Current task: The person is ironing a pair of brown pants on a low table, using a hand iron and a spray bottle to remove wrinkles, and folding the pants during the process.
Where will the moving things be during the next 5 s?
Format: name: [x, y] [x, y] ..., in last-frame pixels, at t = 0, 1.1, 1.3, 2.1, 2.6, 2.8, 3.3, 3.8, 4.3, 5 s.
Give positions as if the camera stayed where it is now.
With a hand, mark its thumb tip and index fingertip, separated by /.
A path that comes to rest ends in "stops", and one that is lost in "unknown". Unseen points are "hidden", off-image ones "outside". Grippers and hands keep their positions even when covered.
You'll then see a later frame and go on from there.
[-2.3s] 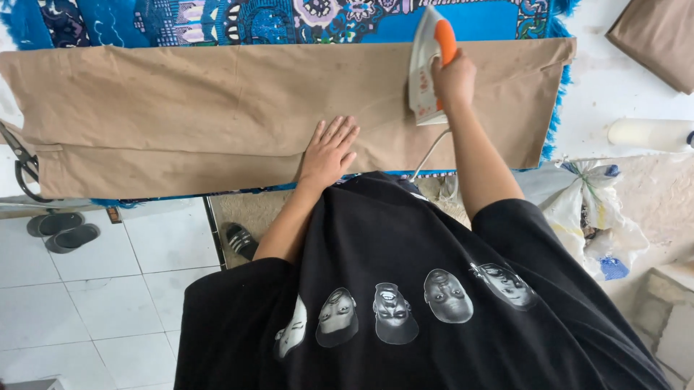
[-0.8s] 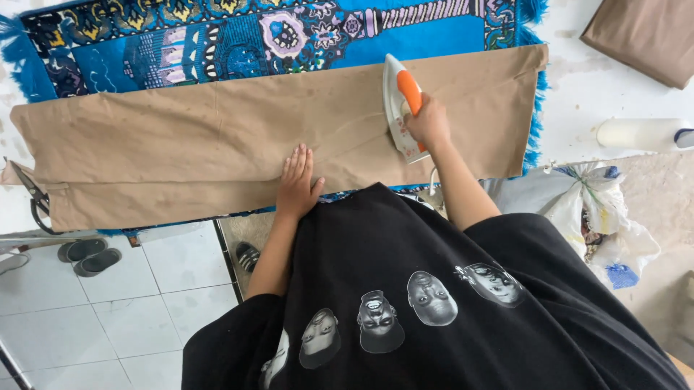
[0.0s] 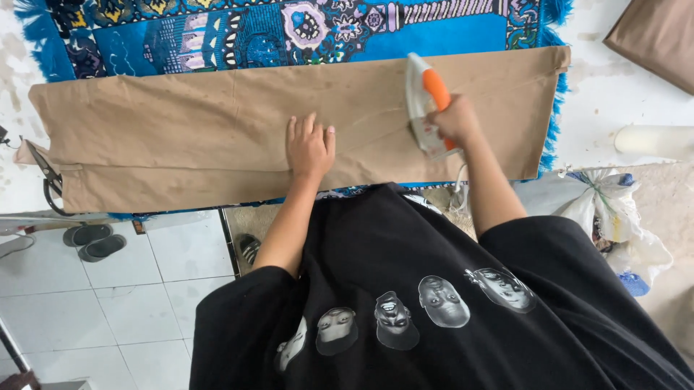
white iron with orange handle: [430, 105] [382, 117] [419, 107] [465, 80] [424, 101] [434, 73] [430, 64] [408, 61] [399, 97] [468, 94]
left hand: [333, 127]/[322, 129] [344, 149]/[344, 126] [343, 152]/[348, 141] [341, 141]/[318, 113] [344, 144]/[316, 113] [344, 148]/[315, 115] [342, 149]/[315, 117] [321, 153]/[294, 125] [317, 156]/[288, 127] [309, 151]/[287, 126]
right hand: [433, 119]/[435, 115] [396, 131]/[398, 118] [436, 109]/[428, 101] [486, 71]/[470, 69] [431, 95]/[423, 100] [453, 63]/[442, 61] [449, 63]/[440, 50] [422, 61]/[416, 47] [416, 98]/[409, 87] [463, 87]/[480, 80]

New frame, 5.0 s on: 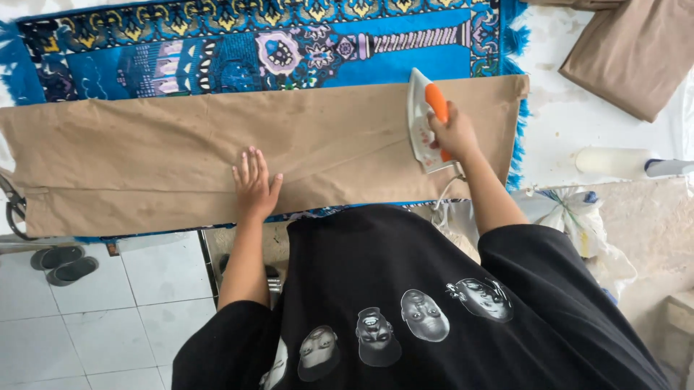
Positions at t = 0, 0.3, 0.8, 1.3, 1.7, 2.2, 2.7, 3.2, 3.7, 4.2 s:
white iron with orange handle: [430, 121] [493, 100] [420, 134] [478, 104] [436, 117] [418, 124] [453, 93] [489, 93] [401, 120] [425, 113]
left hand: [280, 174]/[259, 150] [282, 175]/[261, 150] [325, 146]/[305, 121] [338, 141]/[313, 119] [333, 144]/[310, 121] stops
right hand: [425, 115]/[442, 108] [497, 85]/[511, 87] [417, 123]/[428, 126] [490, 78]/[493, 88] [437, 99]/[450, 111] [418, 113]/[431, 124] [452, 71]/[461, 87] [503, 64]/[505, 83] [397, 119]/[414, 123] [427, 93]/[431, 105]

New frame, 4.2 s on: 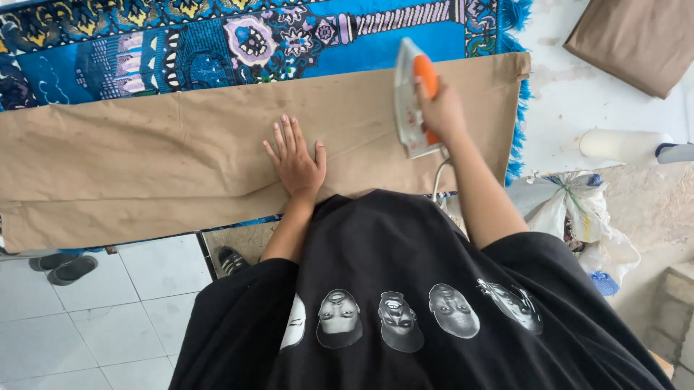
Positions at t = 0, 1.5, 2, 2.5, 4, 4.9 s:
white iron with orange handle: [418, 100] [466, 84] [314, 131] [323, 114] [354, 106] [281, 115]
left hand: [319, 143]/[293, 118] [297, 159]/[258, 140] [285, 166]/[252, 145] [191, 143]/[166, 117] [154, 133]/[129, 105] [119, 153]/[90, 124]
right hand: [419, 78]/[425, 89] [477, 75]/[479, 71] [323, 142]/[327, 123] [331, 117]/[326, 108] [356, 98]/[365, 94] [287, 127]/[286, 114]

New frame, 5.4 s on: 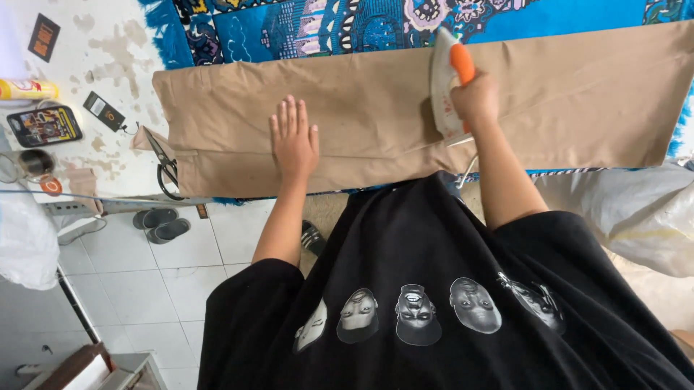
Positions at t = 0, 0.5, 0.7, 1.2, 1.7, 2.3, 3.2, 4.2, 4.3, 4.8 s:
white iron with orange handle: [452, 87] [392, 105] [397, 93] [376, 88] [425, 87] [385, 89] [459, 68] [258, 92] [260, 89] [372, 86]
left hand: [314, 125]/[300, 101] [348, 172]/[339, 148] [347, 176]/[339, 151] [343, 177]/[333, 151] [309, 133]/[294, 109] [292, 130]/[274, 104] [268, 123]/[241, 95] [193, 69]/[172, 77] [193, 69]/[175, 72] [182, 59]/[163, 69]
right hand: [459, 89]/[466, 78] [397, 106]/[400, 99] [406, 94]/[402, 89] [379, 90]/[380, 77] [432, 90]/[442, 77] [391, 91]/[395, 83] [467, 69]/[464, 63] [265, 97]/[268, 96] [270, 95]/[273, 90] [380, 92]/[383, 89]

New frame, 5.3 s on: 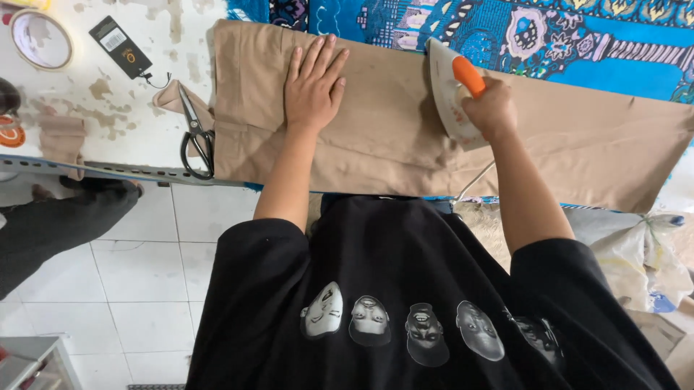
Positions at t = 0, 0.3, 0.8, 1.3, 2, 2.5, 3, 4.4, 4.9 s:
white iron with orange handle: [458, 93] [434, 125] [431, 120] [522, 114] [358, 85] [318, 101] [360, 118] [271, 66] [394, 116]
left hand: [343, 75]/[348, 47] [344, 77]/[348, 46] [346, 76]/[347, 42] [363, 96]/[361, 58] [276, 77]/[255, 42] [250, 117]/[222, 94] [248, 118]/[215, 96] [245, 123]/[236, 98] [241, 120]/[229, 98]
right hand: [470, 101]/[473, 91] [442, 141]/[444, 132] [438, 138]/[438, 127] [534, 120]/[532, 114] [374, 100]/[370, 88] [329, 114]/[332, 98] [367, 129]/[372, 112] [289, 77]/[293, 60] [399, 129]/[409, 113]

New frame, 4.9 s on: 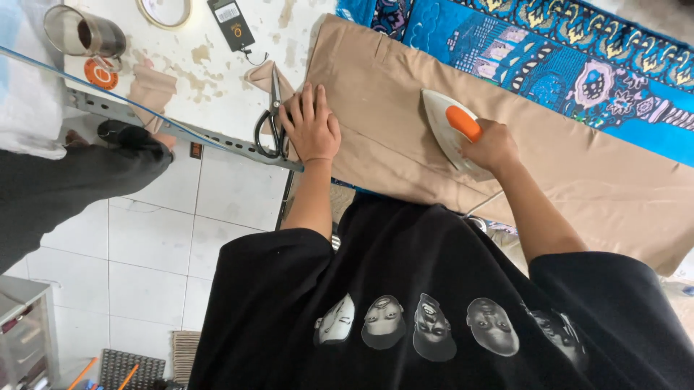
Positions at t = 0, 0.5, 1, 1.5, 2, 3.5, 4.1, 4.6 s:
white iron with orange handle: [458, 132] [392, 97] [397, 102] [468, 158] [483, 128] [464, 123] [464, 121] [443, 139]
right hand: [462, 145]/[471, 132] [409, 108]/[409, 100] [407, 112]/[411, 98] [476, 171]/[485, 159] [493, 139]/[499, 126] [478, 135]/[483, 130] [463, 134]/[472, 128] [443, 148]/[453, 147]

